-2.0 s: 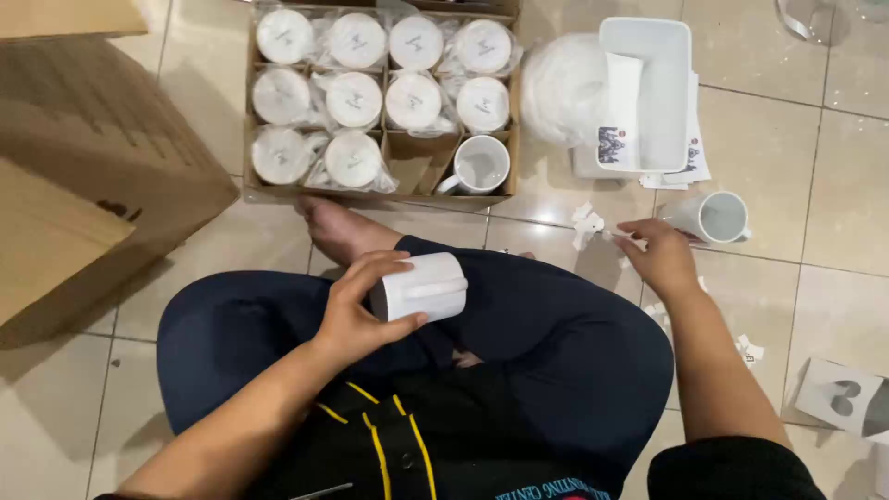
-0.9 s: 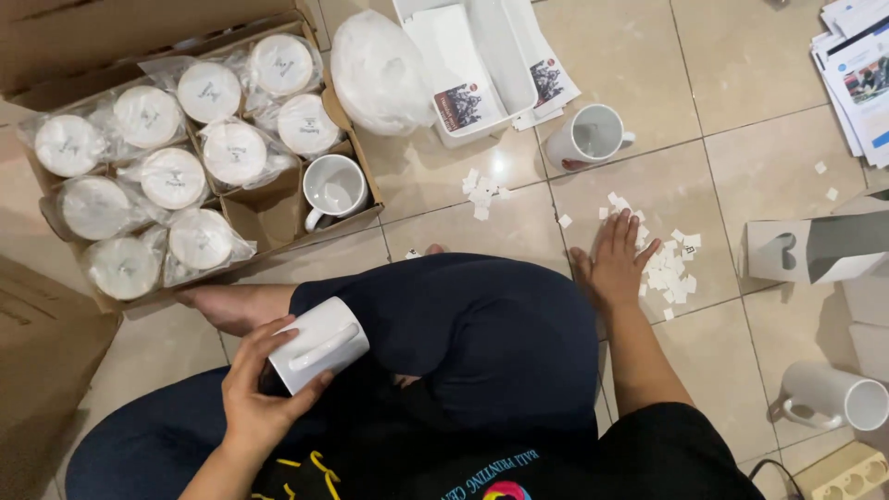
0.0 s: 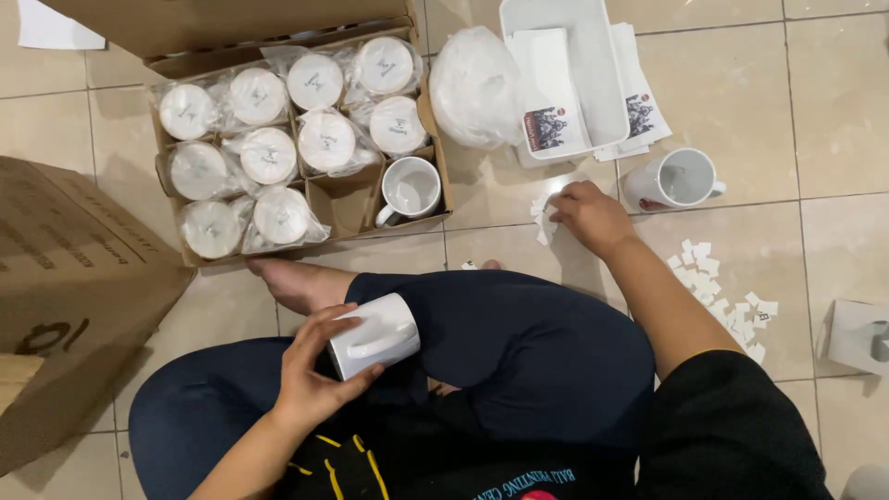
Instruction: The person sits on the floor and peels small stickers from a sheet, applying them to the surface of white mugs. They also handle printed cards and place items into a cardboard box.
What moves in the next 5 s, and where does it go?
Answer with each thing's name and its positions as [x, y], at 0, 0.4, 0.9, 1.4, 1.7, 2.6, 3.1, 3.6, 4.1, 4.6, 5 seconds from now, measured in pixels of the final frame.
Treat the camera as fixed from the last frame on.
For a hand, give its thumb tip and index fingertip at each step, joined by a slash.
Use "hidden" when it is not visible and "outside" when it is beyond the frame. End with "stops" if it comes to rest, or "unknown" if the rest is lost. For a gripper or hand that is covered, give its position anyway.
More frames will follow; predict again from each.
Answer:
white ceramic mug: [375, 335] [374, 333] [372, 335] [373, 339] [372, 338] [371, 345] [371, 339] [362, 335] [353, 334] stops
small white sticker: hidden hidden hidden hidden hidden [603, 258] [607, 241] [625, 239] [383, 332] [387, 328] hidden
left hand: [379, 365]/[358, 322] [379, 366]/[358, 320] [380, 367]/[356, 324] [380, 370]/[356, 327] [380, 368]/[355, 325] [378, 375]/[356, 329] [377, 369]/[353, 323] [367, 354]/[338, 310] [351, 347]/[328, 306] stops
right hand: [557, 217]/[552, 203] [559, 203]/[555, 197] [584, 210]/[579, 205] [567, 217]/[565, 216] [583, 210]/[582, 206] [601, 256]/[604, 251] [615, 245]/[607, 244] [645, 252]/[630, 238] [386, 330]/[392, 301] [381, 332]/[392, 299] [395, 316]/[420, 287]

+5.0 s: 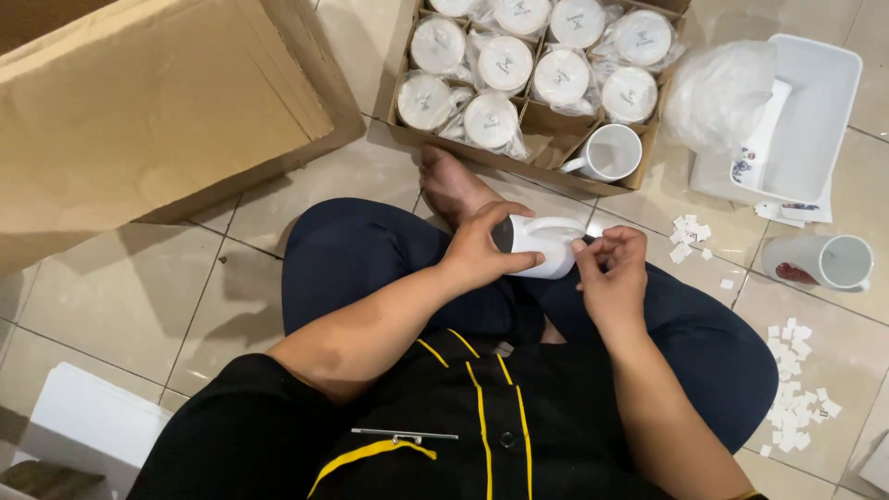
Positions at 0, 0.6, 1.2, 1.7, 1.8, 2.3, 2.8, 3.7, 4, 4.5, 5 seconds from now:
white ceramic mug: [542, 246] [546, 254] [562, 249] [563, 246] [564, 245] [563, 244] [566, 244] [562, 252] [564, 258] [557, 260] [554, 262]
small white sticker: hidden hidden hidden hidden hidden [731, 276] [706, 286] [709, 278] [748, 267] [586, 269] [580, 267]
left hand: [537, 257]/[531, 210] [541, 275]/[543, 227] [555, 279]/[567, 236] [555, 274]/[567, 231] [556, 274]/[568, 230] [555, 273]/[567, 227] [554, 274]/[568, 228] [554, 282]/[565, 238] [556, 291]/[569, 251] [546, 295]/[561, 268] [541, 295]/[560, 268]
right hand: [570, 248]/[605, 234] [698, 234]/[700, 218] [698, 230]/[699, 221] [707, 225]/[702, 218] [705, 220]/[703, 215] [742, 247]/[747, 238] [705, 289]/[710, 273] [724, 292]/[709, 275] [759, 278]/[760, 265] [593, 270]/[612, 246] [583, 267]/[605, 251]

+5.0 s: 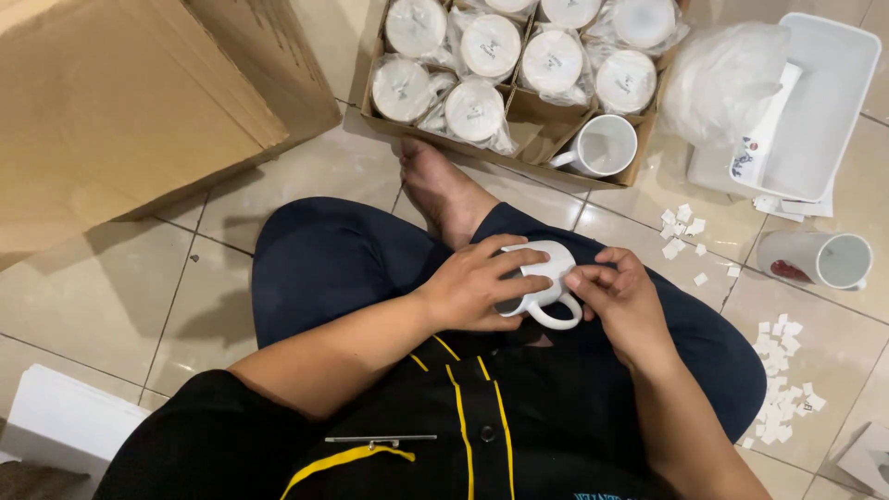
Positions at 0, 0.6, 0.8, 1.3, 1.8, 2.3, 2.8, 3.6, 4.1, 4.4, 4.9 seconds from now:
white ceramic mug: [539, 276] [537, 277] [537, 277] [533, 263] [556, 131] [551, 130] [536, 132] stops
white ceramic mug: [474, 111] [474, 111] [474, 111] [474, 111] [474, 111] [474, 111] [474, 111] [518, 121] [614, 307] [605, 305] [611, 295]
clear plastic mug bag: [475, 118] [475, 118] [475, 118] [475, 118] [475, 118] [475, 118] [475, 118] [520, 129] [630, 303] [603, 309] [606, 293]
left hand: [525, 310]/[544, 284] [525, 311]/[547, 283] [525, 310]/[542, 283] [529, 297]/[536, 246] [554, 162]/[564, 119] [574, 150]/[548, 100] [449, 124]/[451, 110] [494, 108]/[493, 104] [593, 310]/[578, 295] [547, 247]/[534, 251] [562, 288]/[546, 300]
right hand: [570, 279]/[594, 260] [573, 270]/[604, 259] [562, 271]/[592, 263] [585, 262]/[607, 260] [572, 283]/[594, 271] [553, 306]/[564, 285] [548, 311]/[552, 282] [559, 285]/[582, 237] [658, 306]/[652, 238] [647, 331]/[655, 232] [649, 309]/[644, 240]

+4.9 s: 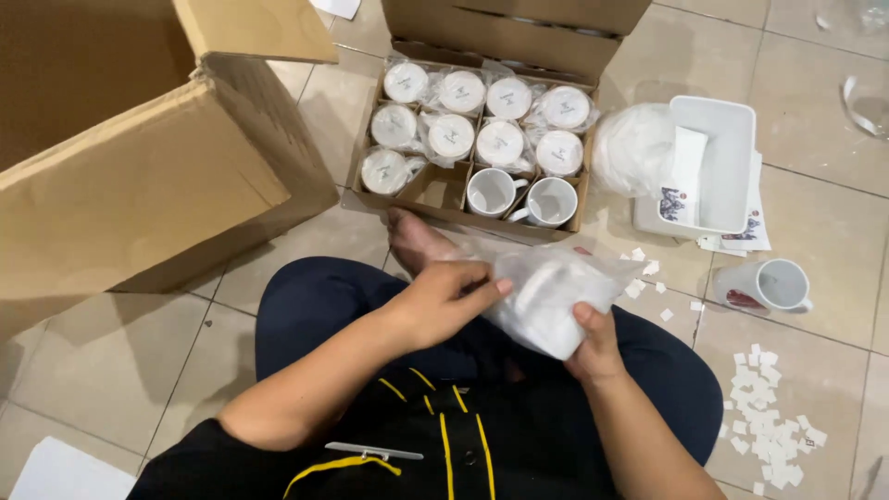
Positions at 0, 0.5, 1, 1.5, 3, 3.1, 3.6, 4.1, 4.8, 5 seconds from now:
white ceramic mug: [558, 303] [543, 304] [528, 287] [458, 230] [512, 279] [522, 256] [505, 247] [467, 276] stops
clear plastic mug bag: [545, 293] [516, 296] [531, 317] [685, 144] hidden hidden hidden hidden hidden hidden
left hand: [499, 282]/[492, 298] [509, 302]/[494, 289] [510, 297]/[462, 291] [434, 243]/[401, 252] [494, 299]/[457, 280] [492, 262]/[471, 232] [490, 246]/[496, 226] [464, 271]/[465, 258] stops
right hand: [580, 302]/[577, 254] [550, 305]/[577, 260] [572, 277]/[591, 259] [677, 172]/[708, 139] [515, 291]/[512, 224] [522, 271]/[534, 207] [580, 249]/[563, 203] [662, 210]/[673, 215] [697, 209]/[695, 208] [699, 206]/[711, 197]

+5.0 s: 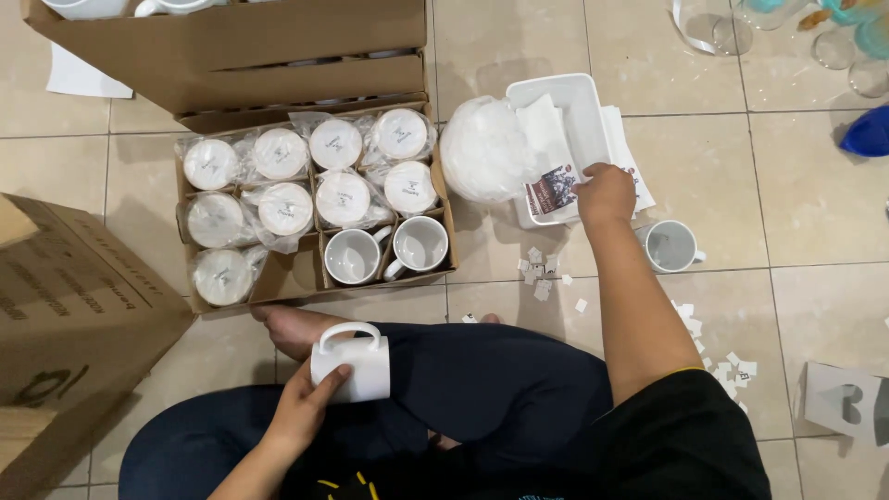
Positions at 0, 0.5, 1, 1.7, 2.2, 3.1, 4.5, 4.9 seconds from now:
white ceramic mug: [353, 368] [352, 369] [352, 368] [351, 368] [353, 367] [320, 379] [367, 408] [372, 390]
printed paper strip with picture: [547, 156] [552, 154] [655, 124] [617, 111] [587, 111] [343, 352] [361, 439] [368, 404]
left hand: [345, 366]/[347, 343] [345, 366]/[348, 343] [344, 366]/[347, 343] [344, 367]/[347, 344] [344, 367]/[348, 346] [288, 362]/[326, 322] [354, 409]/[366, 391] [358, 379]/[360, 366]
right hand: [577, 189]/[585, 175] [593, 176]/[587, 174] [662, 170]/[661, 165] [638, 160]/[636, 151] [622, 155]/[621, 146] [391, 392]/[376, 374] [648, 184]/[669, 172] [619, 203]/[643, 194]

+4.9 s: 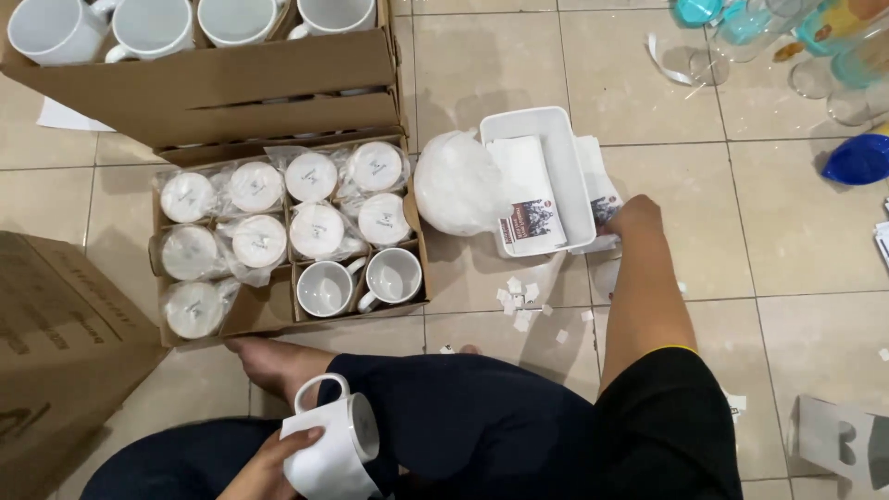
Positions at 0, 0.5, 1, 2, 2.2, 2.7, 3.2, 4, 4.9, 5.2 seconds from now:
white ceramic mug: [336, 436] [332, 443] [335, 448] stops
printed paper strip with picture: [325, 456] [327, 464] [337, 473] [335, 478] [334, 477] [326, 475] [326, 468] [326, 475] stops
printed paper strip with picture: [599, 192] [524, 138] [198, 486] [247, 455] [290, 409] [336, 390] [383, 352] [362, 325] [509, 197] [639, 188]
left hand: [319, 426]/[327, 410] [320, 438]/[339, 417] [330, 445]/[338, 420] [331, 448]/[338, 421] [331, 450]/[338, 425] [316, 447]/[332, 423] [314, 443]/[332, 421] [318, 450]/[337, 424] stops
right hand: [598, 236]/[622, 226] [620, 142]/[623, 146] [379, 304]/[390, 321] [400, 315]/[406, 304] [422, 299]/[426, 290] [423, 299]/[437, 324] [443, 289]/[436, 286] [477, 267]/[483, 247] [610, 206]/[633, 196] [679, 222]/[701, 217]

